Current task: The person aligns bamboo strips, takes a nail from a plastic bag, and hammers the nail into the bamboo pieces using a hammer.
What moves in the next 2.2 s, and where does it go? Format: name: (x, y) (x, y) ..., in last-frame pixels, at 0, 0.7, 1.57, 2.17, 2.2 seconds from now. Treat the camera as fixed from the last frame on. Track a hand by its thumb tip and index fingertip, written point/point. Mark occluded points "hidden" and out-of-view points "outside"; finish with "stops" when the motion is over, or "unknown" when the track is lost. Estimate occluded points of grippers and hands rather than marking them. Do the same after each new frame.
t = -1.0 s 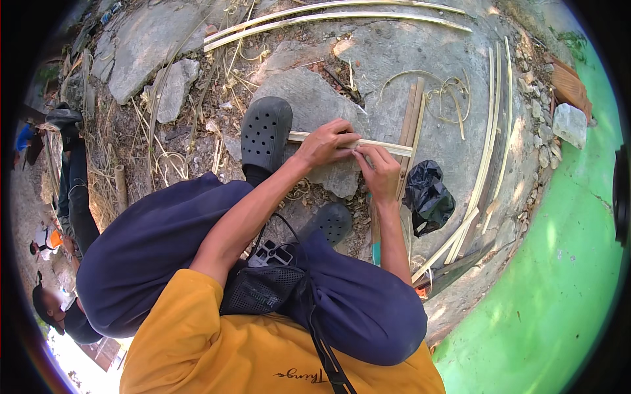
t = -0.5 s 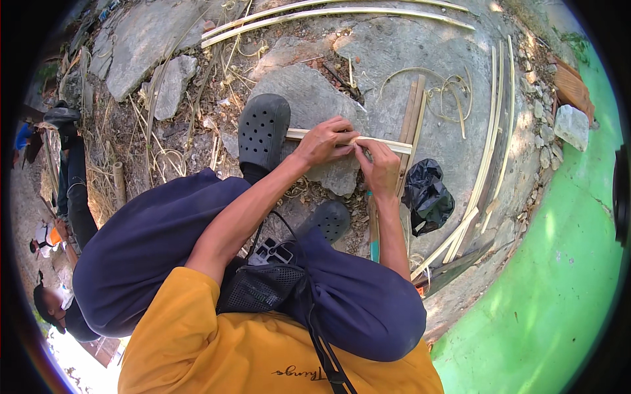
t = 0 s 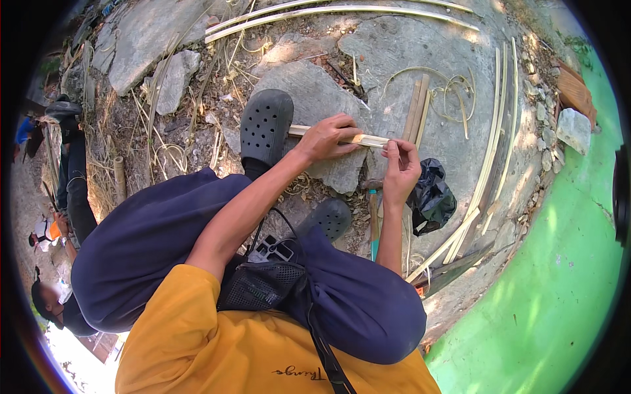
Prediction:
right hand: (386, 139)/(386, 139) (364, 139)/(367, 137) (359, 142)/(362, 135) (360, 135)/(363, 134) (360, 135)/(362, 134)

